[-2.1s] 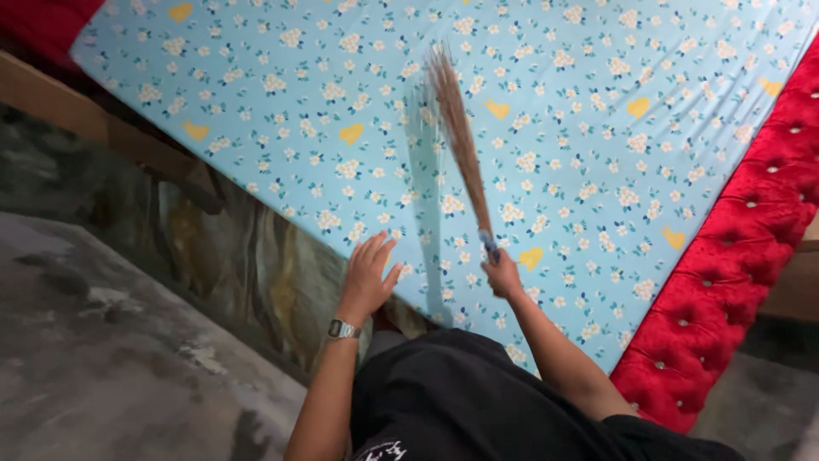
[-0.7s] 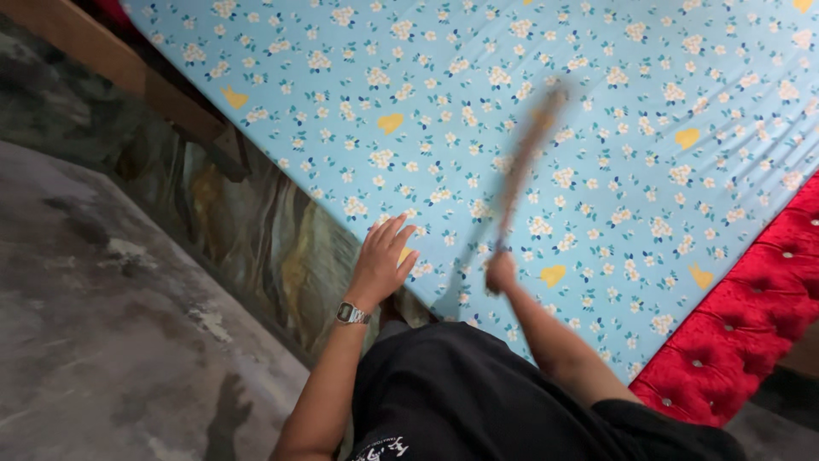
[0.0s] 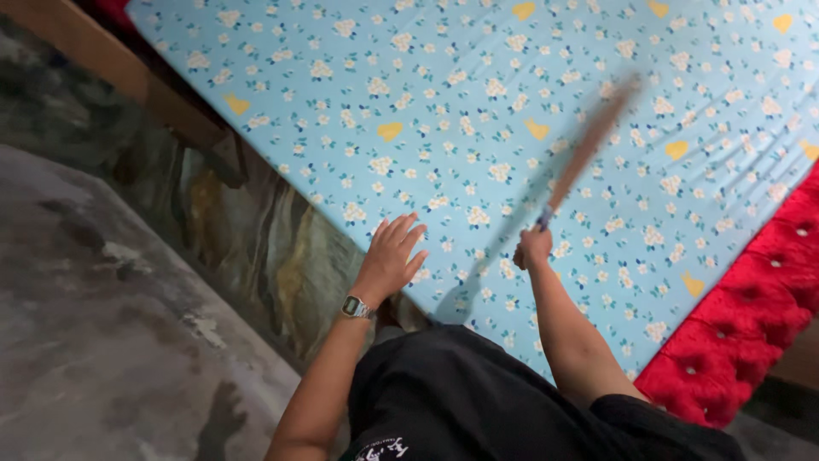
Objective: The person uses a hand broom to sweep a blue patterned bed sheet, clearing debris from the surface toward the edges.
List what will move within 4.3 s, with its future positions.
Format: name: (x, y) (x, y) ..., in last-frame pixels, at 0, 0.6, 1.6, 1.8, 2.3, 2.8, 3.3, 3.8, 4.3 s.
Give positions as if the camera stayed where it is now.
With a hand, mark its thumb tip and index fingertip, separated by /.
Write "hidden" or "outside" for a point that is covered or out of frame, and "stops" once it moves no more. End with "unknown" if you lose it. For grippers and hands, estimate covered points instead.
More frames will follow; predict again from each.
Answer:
brown stick hand broom: (573, 172) (382, 209) (438, 174) (589, 168) (369, 247) (591, 182) (372, 239) (601, 188) (357, 246)
left hand: (425, 253)/(424, 226) (460, 241)/(464, 210) (464, 247)/(468, 215) (459, 248)/(462, 217) (462, 244)/(466, 212) (459, 246)/(463, 215) (472, 241)/(477, 213) (464, 244)/(469, 214) (473, 240)/(478, 211)
right hand: (520, 229)/(527, 232) (470, 284)/(468, 275) (495, 272)/(494, 262) (533, 243)/(542, 238) (462, 305)/(458, 294) (531, 246)/(538, 245) (468, 310)/(464, 300) (533, 242)/(537, 244) (462, 303)/(457, 294)

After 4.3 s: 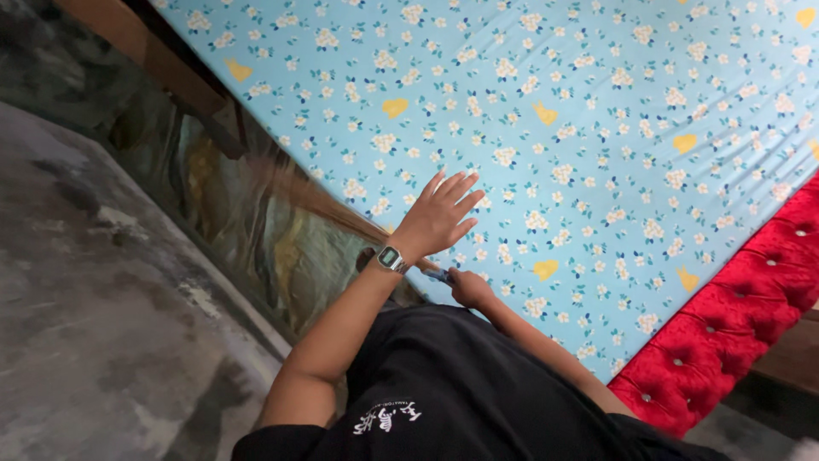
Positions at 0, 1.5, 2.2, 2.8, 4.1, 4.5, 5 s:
brown stick hand broom: (356, 223) (585, 182) (523, 148) (385, 213) (559, 145) (483, 171) (523, 149)
right hand: (458, 285)/(454, 276) (521, 232)/(527, 237) (514, 245)/(520, 236) (469, 292)/(466, 282) (524, 234)/(530, 229) (483, 269)/(488, 260) (511, 247)/(519, 238)

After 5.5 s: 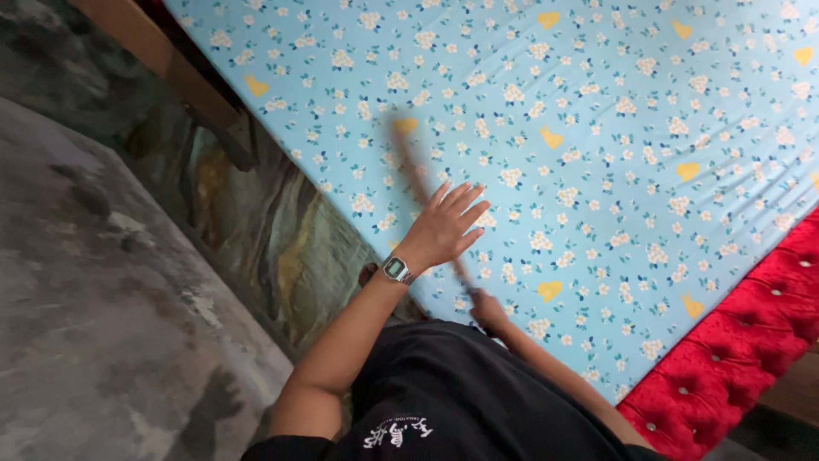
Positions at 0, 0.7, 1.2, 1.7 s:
brown stick hand broom: (427, 202) (592, 207) (382, 222) (568, 204)
right hand: (475, 303)/(474, 291) (529, 255)/(533, 259) (467, 297)/(465, 287) (518, 259)/(524, 263)

